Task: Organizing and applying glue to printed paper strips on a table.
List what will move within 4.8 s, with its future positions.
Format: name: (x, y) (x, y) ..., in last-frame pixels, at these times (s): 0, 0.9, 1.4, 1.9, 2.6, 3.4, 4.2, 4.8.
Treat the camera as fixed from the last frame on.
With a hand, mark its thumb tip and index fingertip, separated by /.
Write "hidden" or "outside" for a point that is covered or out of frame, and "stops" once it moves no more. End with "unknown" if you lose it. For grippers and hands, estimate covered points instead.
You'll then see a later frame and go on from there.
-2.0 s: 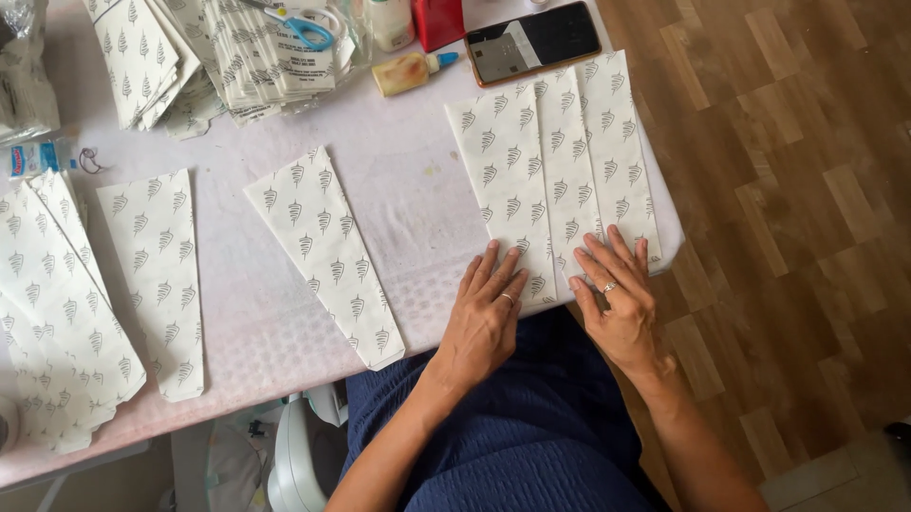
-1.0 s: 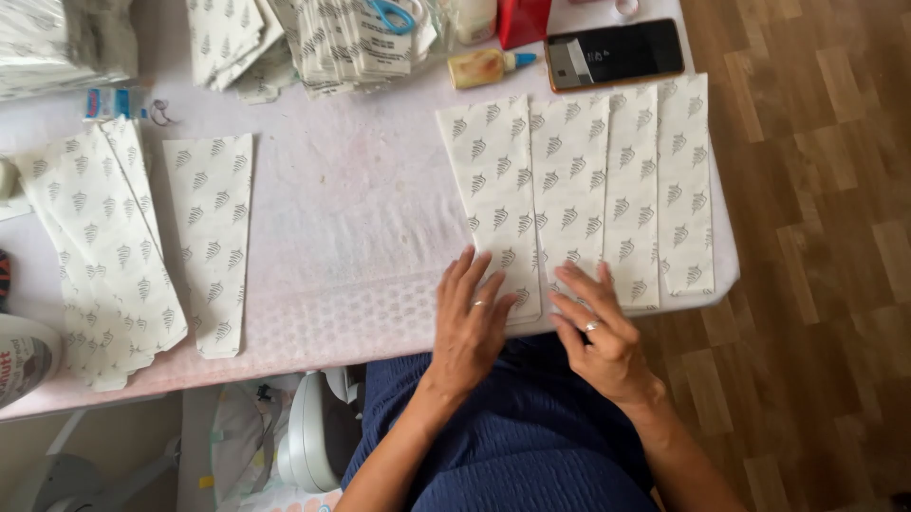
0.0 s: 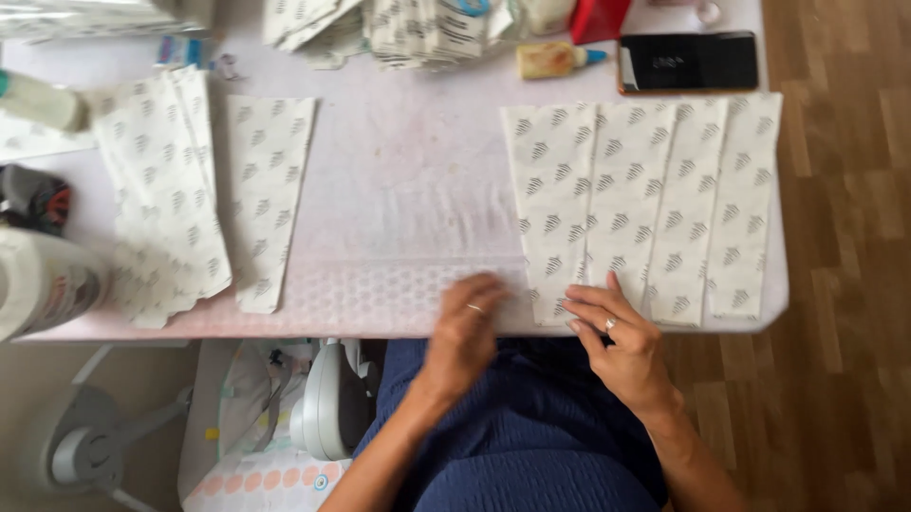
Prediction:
leaf-print tapered paper strip: (266, 199) (498, 207) (494, 211) (503, 215) stops
leaf-print tapered paper strip: hidden hidden hidden hidden (397, 195) (441, 216) (439, 218) (446, 221)
leaf-print tapered paper strip: hidden hidden hidden hidden (278, 190) (278, 190) (278, 190) (382, 208)
left hand: (486, 299)/(498, 292) (511, 292)/(508, 268) (497, 330)/(493, 324) (454, 309)/(459, 307) (404, 275)/(389, 235) (450, 334)/(447, 316) (437, 317)/(440, 311) (403, 290)/(394, 259)
right hand: (569, 317)/(565, 308) (573, 318)/(552, 302) (504, 329)/(509, 324) (508, 324)/(505, 316) (519, 324)/(500, 303) (478, 331)/(481, 306) (458, 320)/(461, 318) (462, 325)/(449, 313)

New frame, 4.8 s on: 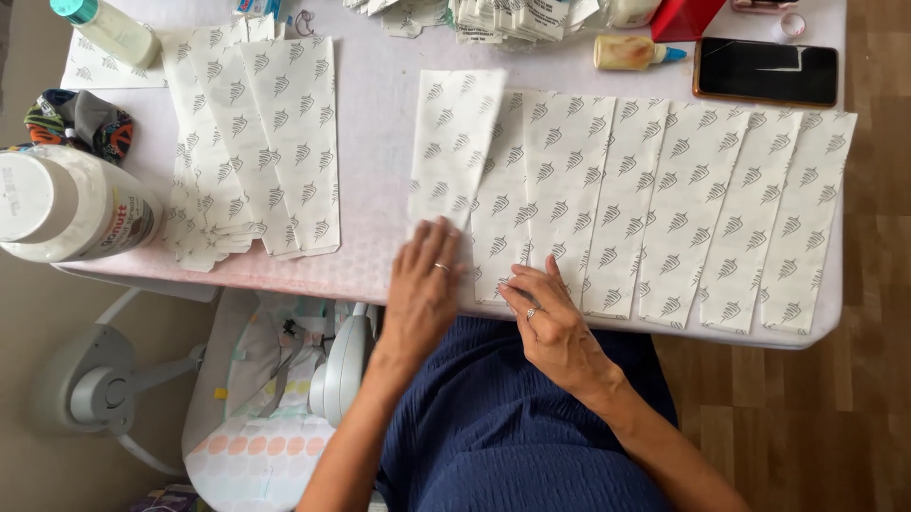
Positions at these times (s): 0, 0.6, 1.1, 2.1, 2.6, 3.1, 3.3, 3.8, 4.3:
leaf-print tapered paper strip: (450, 174) (445, 190) (446, 189) (461, 191) stops
leaf-print tapered paper strip: (298, 144) (298, 144) (298, 144) (389, 184) (388, 184) (398, 187) stops
leaf-print tapered paper strip: hidden hidden hidden (251, 147) (251, 147) (251, 147) (248, 146) (339, 180) (336, 183)
left hand: (454, 260)/(450, 228) (439, 308)/(432, 295) (430, 291)/(429, 289) (387, 287)/(383, 259) (374, 298)/(374, 287) (345, 273)/(356, 267) (313, 232)/(283, 212) (359, 277)/(352, 256) (327, 295)/(320, 280)
right hand: (511, 301)/(499, 287) (454, 308)/(455, 292) (446, 296)/(453, 295) (449, 296)/(434, 281) (388, 300)/(396, 294) (395, 291)/(399, 288) (397, 292)/(396, 285) (393, 292)/(386, 275) (338, 298)/(341, 283)

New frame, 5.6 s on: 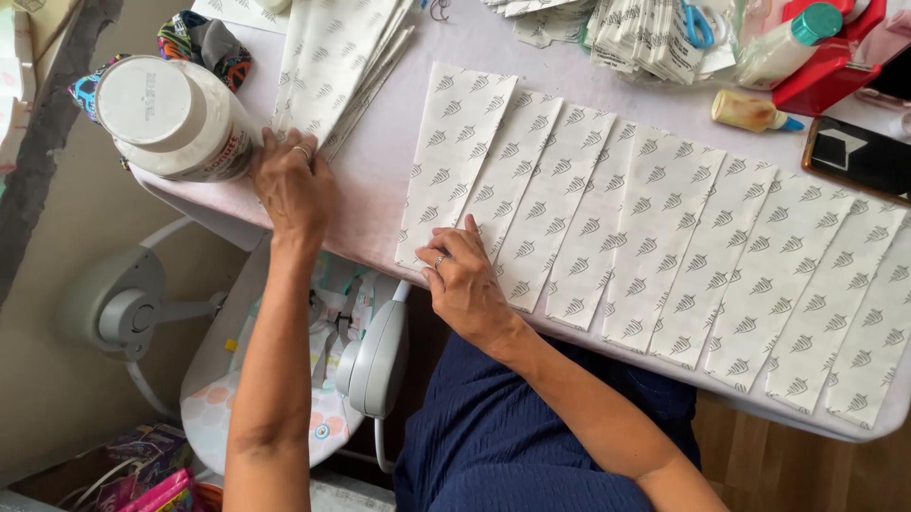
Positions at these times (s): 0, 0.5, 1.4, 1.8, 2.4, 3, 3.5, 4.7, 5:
leaf-print tapered paper strip: (326, 71) (401, 147) (397, 148) (399, 150) (403, 166) stops
glue bottle with blue tip: (752, 112) (752, 112) (752, 112) (752, 112) (752, 112) (750, 110) outside outside outside
left hand: (318, 154)/(311, 138) (402, 232)/(385, 207) (356, 250)/(356, 242) (354, 239)/(354, 232) (355, 173)/(346, 155) (565, 244)/(578, 238) (222, 291)/(234, 289) (451, 243)/(480, 184) (712, 353)/(739, 316)
right hand: (424, 269)/(422, 253) (424, 270)/(418, 253) (368, 258)/(377, 251) (380, 250)/(385, 250) (382, 254)/(382, 250) (739, 121)/(754, 87) outside outside outside

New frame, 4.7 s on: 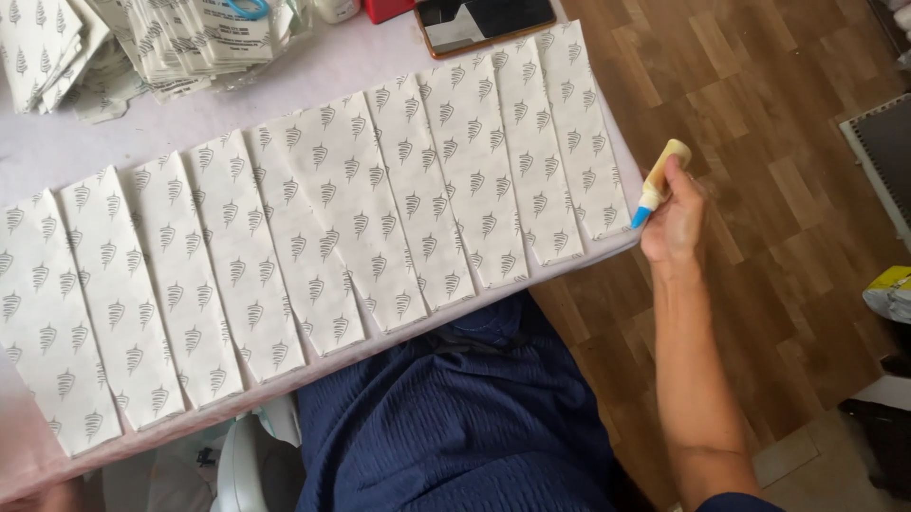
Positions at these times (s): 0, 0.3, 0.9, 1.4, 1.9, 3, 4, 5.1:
glue bottle with blue tip: (662, 179) (701, 176) (735, 215) (677, 215) (684, 214) (667, 222) (665, 229) (608, 245)
left hand: outside (351, 329)/(342, 281) (610, 218)/(606, 214) (611, 243)/(605, 210) (609, 248)/(605, 210) (592, 217)/(603, 211) (565, 245)/(561, 239) (542, 240)/(561, 238)
right hand: (676, 161)/(667, 178) (725, 147)/(695, 168) (740, 225)/(766, 204) (678, 225)/(699, 207) (681, 222)/(703, 208) (672, 228)/(695, 216) (679, 234)/(696, 224) (615, 252)/(632, 237)

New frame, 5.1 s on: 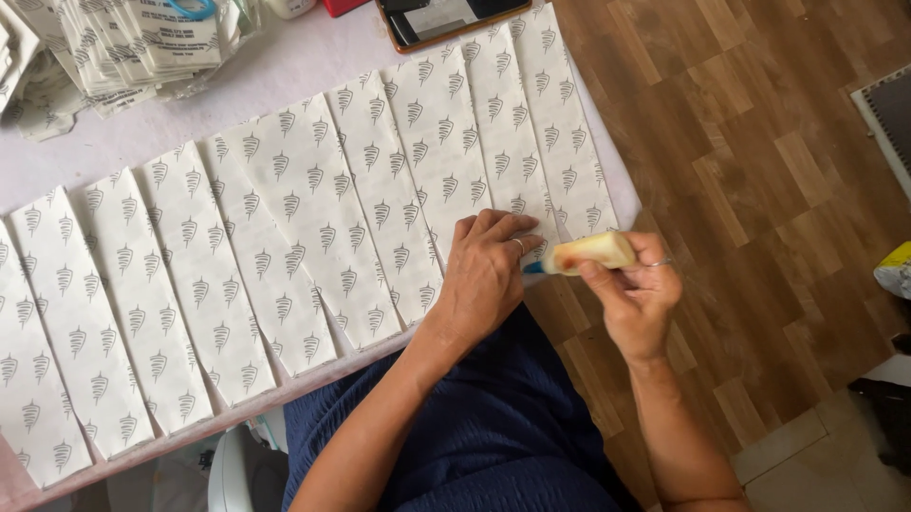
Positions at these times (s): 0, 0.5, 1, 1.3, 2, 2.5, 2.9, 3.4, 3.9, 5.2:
glue bottle with blue tip: (585, 255) (577, 259) (515, 281) (559, 269) (556, 270) (462, 299) (496, 287) (456, 301) (492, 283) (409, 322)
left hand: (515, 250)/(537, 246) (474, 280)/(471, 272) (478, 312)/(470, 274) (473, 290)/(470, 273) (413, 289)/(424, 283) (425, 336)/(413, 303) (422, 324)/(413, 304) (393, 312)/(413, 304) (372, 311)/(382, 305) (331, 336)/(359, 333)
right hand: (594, 261)/(613, 243) (586, 265)/(605, 246) (528, 287)/(539, 273) (560, 279)/(576, 258) (557, 277)/(578, 253) (458, 309)/(471, 290) (505, 294)/(515, 275) (464, 309)/(476, 288) (494, 292)/(512, 266) (419, 329)/(425, 309)

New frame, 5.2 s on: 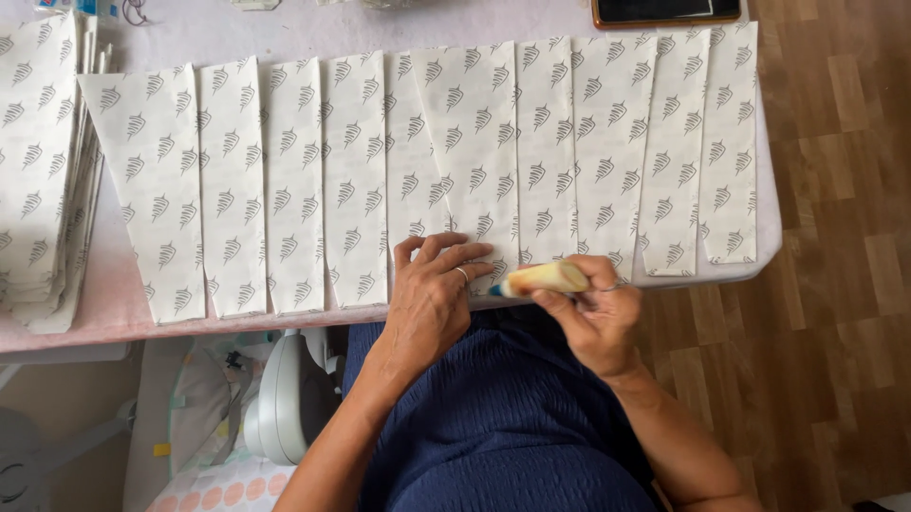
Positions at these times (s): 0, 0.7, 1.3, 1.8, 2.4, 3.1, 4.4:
glue bottle with blue tip: (542, 280) (478, 282) (490, 276) (491, 278) (406, 282) (403, 283) (415, 274)
left hand: (465, 269)/(490, 275) (418, 310)/(417, 284) (416, 289)/(415, 281) (394, 283)/(415, 282) (347, 303)/(343, 293) (345, 295)/(340, 291) (301, 293)/(332, 290)
right hand: (550, 290)/(563, 272) (468, 292)/(480, 275) (477, 287)/(489, 269) (484, 289)/(496, 270) (398, 295)/(408, 274) (391, 293)/(398, 276) (408, 288)/(418, 265)

